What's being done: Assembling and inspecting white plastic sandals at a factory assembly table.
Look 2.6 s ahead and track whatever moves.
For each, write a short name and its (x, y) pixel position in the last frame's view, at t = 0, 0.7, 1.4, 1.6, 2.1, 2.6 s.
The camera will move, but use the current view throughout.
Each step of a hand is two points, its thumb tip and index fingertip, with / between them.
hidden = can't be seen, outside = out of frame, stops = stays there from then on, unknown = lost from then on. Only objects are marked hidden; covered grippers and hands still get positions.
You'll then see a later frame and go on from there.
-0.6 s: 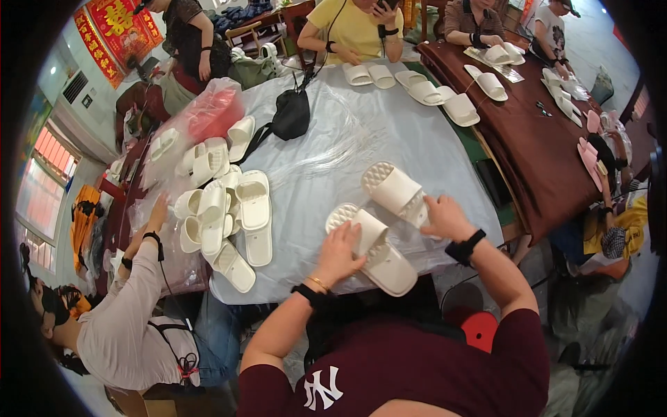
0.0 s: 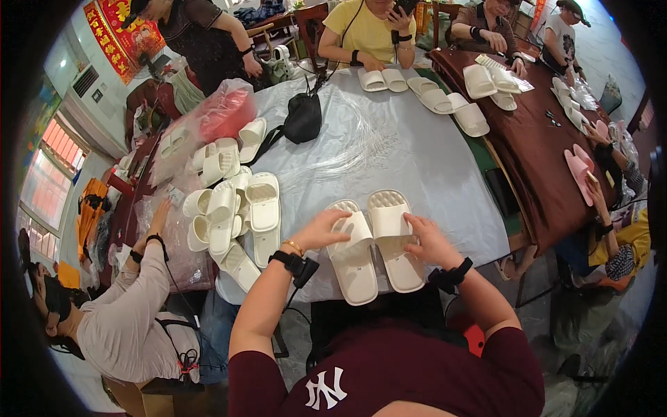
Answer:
pink plastic sandal: (578, 177) (578, 177) (559, 177) (536, 177) (458, 193) (454, 197)
pink plastic sandal: (587, 164) (587, 164) (587, 164) (569, 164) (492, 198) (487, 200)
thin clear plastic tie: hidden hidden hidden hidden (337, 172) (361, 213)
left hand: (345, 236)/(350, 215) (344, 188)/(344, 190) (338, 192)/(337, 190) (337, 191)/(336, 190) (331, 189)/(332, 182) (357, 237)/(363, 230)
right hand: (409, 244)/(411, 213) (446, 234)/(449, 218) (533, 188)/(541, 182) (506, 193)/(513, 182) (432, 219)/(436, 205) (377, 230)/(366, 210)

